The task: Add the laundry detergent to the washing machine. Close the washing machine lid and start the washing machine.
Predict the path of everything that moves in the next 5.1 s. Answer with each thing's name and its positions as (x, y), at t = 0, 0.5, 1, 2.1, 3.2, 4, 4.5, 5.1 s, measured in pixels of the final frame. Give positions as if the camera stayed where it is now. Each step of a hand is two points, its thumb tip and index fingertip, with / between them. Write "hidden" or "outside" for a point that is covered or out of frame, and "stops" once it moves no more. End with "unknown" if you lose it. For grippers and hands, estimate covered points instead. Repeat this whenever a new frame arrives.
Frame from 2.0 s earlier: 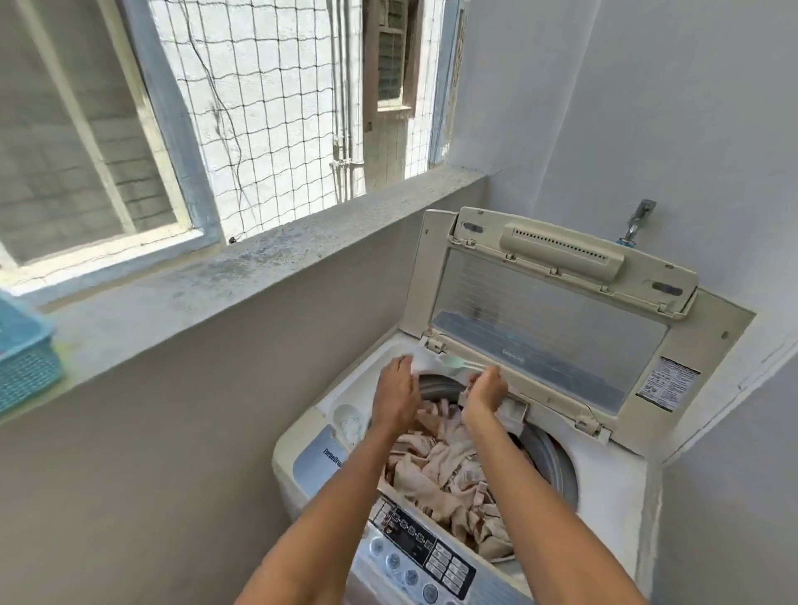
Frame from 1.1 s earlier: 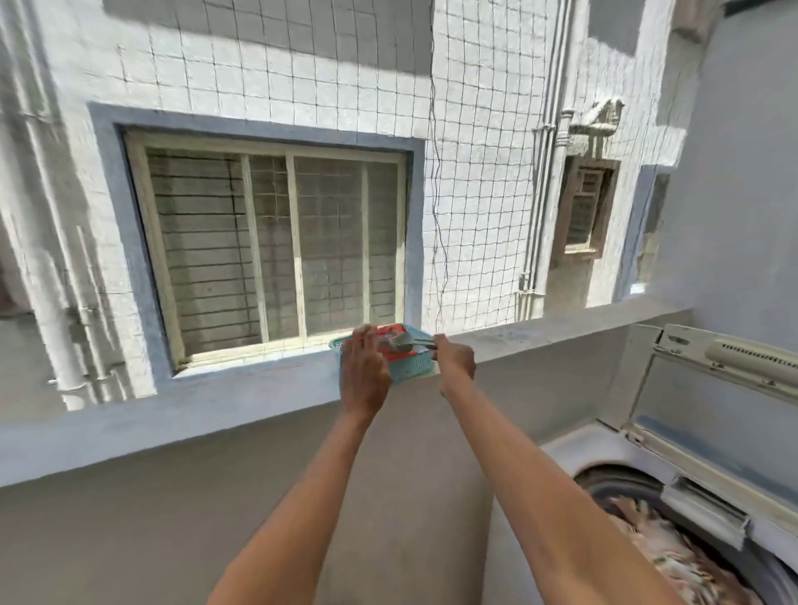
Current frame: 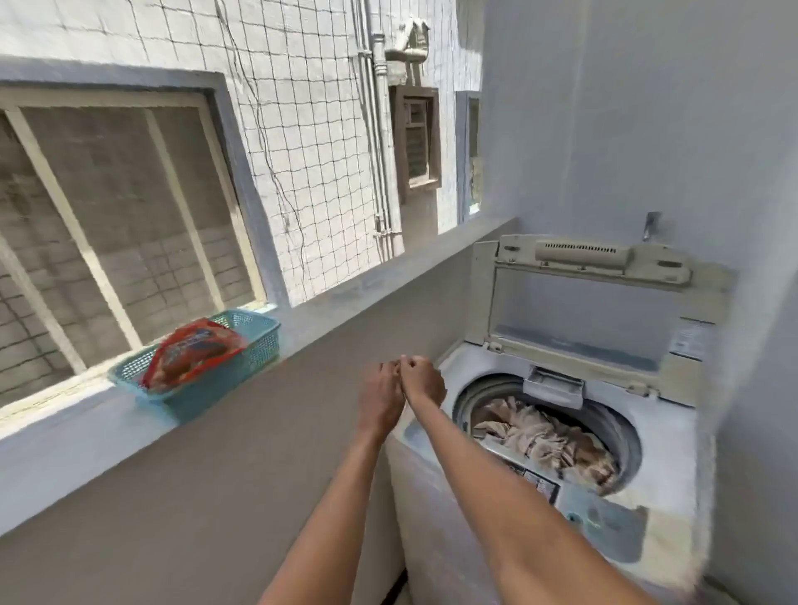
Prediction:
washing machine lid with window: (586, 312) (586, 312) (586, 312) (586, 312) (580, 316) (540, 365) (538, 398) (540, 399)
left hand: (394, 375)/(396, 367) (522, 387)/(525, 388) (530, 391)/(531, 377) (532, 373)/(529, 376) (586, 234)/(580, 242) (537, 389)/(529, 394) (525, 451)/(518, 453) (522, 448)/(521, 445)
right hand: (404, 359)/(403, 367) (554, 394)/(548, 397) (579, 406)/(584, 398) (585, 390)/(585, 396) (596, 233)/(605, 246) (549, 385)/(558, 398) (537, 445)/(542, 463) (534, 456)/(531, 449)

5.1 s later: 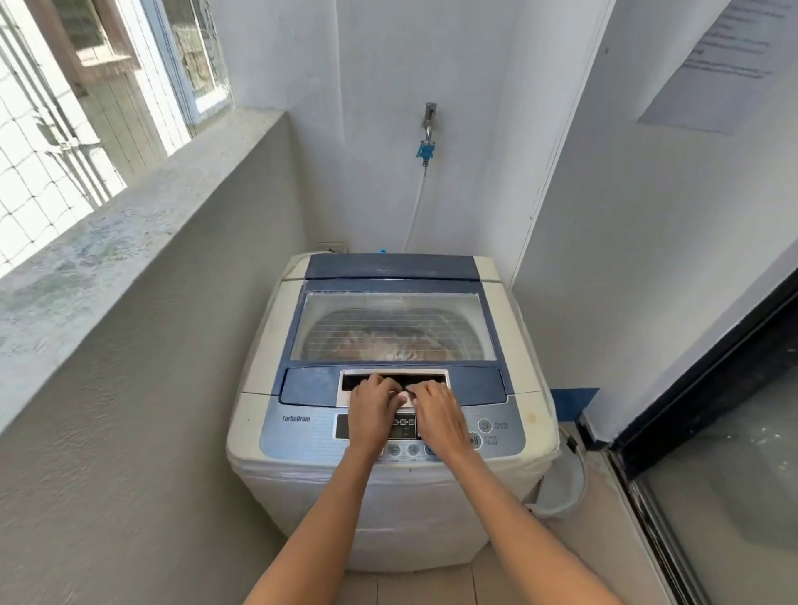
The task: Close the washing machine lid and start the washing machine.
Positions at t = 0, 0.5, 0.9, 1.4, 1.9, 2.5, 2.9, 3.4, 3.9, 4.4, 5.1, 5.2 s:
left hand: (402, 394)/(398, 390) (458, 438)/(428, 401) (480, 455)/(452, 404) (477, 453)/(445, 404) (452, 502)/(428, 459) (441, 481)/(429, 449) (417, 453)/(413, 433) (388, 442)/(385, 417) (371, 474)/(372, 438) (441, 476)/(447, 447) (456, 473)/(457, 442) (456, 470)/(458, 440)
right hand: (417, 398)/(409, 390) (498, 443)/(495, 422) (519, 467)/(491, 437) (513, 446)/(485, 422) (515, 463)/(494, 433) (515, 454)/(493, 424) (460, 430)/(447, 424) (405, 457)/(395, 442) (380, 478)/(381, 450) (470, 466)/(470, 441) (479, 462)/(480, 440) (477, 458)/(480, 441)

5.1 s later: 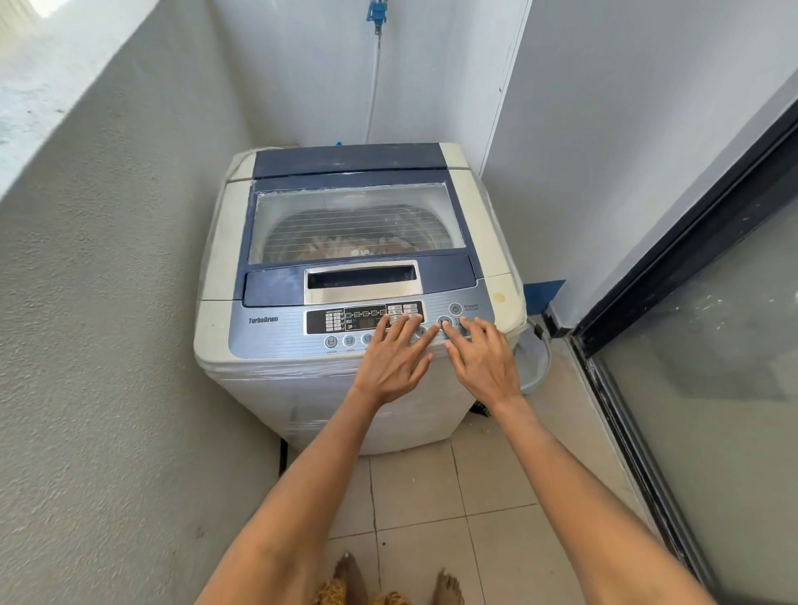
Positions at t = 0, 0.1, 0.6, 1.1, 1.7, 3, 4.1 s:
left hand: (429, 354)/(429, 328) (430, 352)/(430, 326) (433, 351)/(430, 324) (418, 316)/(419, 298) (316, 244)/(361, 260) (329, 243)/(362, 244) (320, 246)/(363, 250)
right hand: (451, 342)/(451, 323) (449, 338)/(451, 324) (452, 343)/(451, 324) (433, 306)/(427, 304) (370, 241)/(345, 268) (355, 239)/(329, 248) (379, 255)/(356, 267)

